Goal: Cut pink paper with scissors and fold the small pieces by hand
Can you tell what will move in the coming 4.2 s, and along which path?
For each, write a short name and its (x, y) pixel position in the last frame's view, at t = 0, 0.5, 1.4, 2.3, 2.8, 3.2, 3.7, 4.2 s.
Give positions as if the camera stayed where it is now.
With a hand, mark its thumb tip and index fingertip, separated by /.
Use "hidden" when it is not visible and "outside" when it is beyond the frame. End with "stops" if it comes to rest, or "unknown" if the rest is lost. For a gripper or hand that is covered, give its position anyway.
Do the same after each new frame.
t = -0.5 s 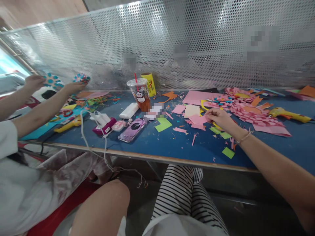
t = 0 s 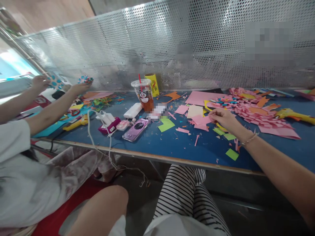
small pink paper square: (202, 120) (202, 120) (202, 120) (202, 119) (202, 119) (201, 119) (202, 105) (200, 110)
right hand: (210, 117)/(210, 116) (211, 117)/(209, 117) (211, 117)/(210, 117) (211, 116)/(210, 115) (212, 116)/(210, 115) (210, 116)/(210, 115) (203, 106)/(203, 103) (203, 110)/(205, 106)

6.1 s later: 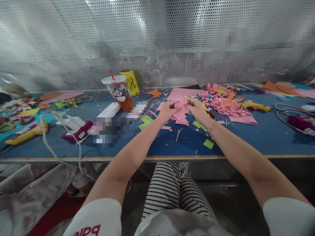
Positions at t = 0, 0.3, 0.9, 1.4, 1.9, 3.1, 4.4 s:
left hand: (181, 109)/(180, 105) (184, 112)/(183, 105) (180, 108)/(181, 105) (178, 105)/(179, 105) (174, 105)/(177, 103) (179, 109)/(179, 104) (175, 108)/(178, 106)

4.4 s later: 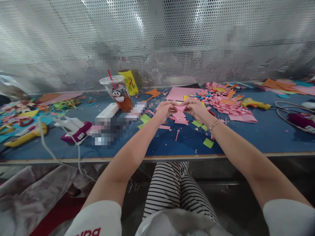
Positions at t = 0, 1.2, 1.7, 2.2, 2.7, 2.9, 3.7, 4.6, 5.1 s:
left hand: (174, 108)/(178, 106) (182, 108)/(180, 105) (178, 100)/(175, 106) (176, 107)/(177, 102) (178, 102)/(176, 102) (179, 103)/(176, 103) (180, 106)/(179, 102) stops
right hand: (186, 108)/(183, 106) (183, 104)/(187, 101) (183, 106)/(184, 102) (186, 105)/(182, 104) (187, 103)/(182, 104) (186, 104)/(182, 102) (183, 106)/(184, 98) (182, 107)/(185, 102) (184, 108)/(186, 102)

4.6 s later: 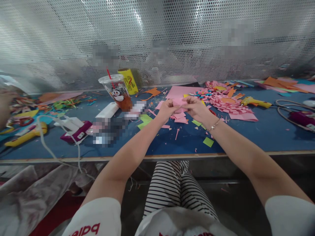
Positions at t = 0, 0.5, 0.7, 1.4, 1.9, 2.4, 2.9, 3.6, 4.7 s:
left hand: (182, 107)/(181, 103) (182, 105)/(180, 102) (182, 106)/(180, 103) (180, 103)/(178, 104) (181, 106)/(179, 102) (181, 109)/(180, 103) (179, 108)/(179, 104) (179, 103)/(178, 103) (182, 103)/(177, 98)

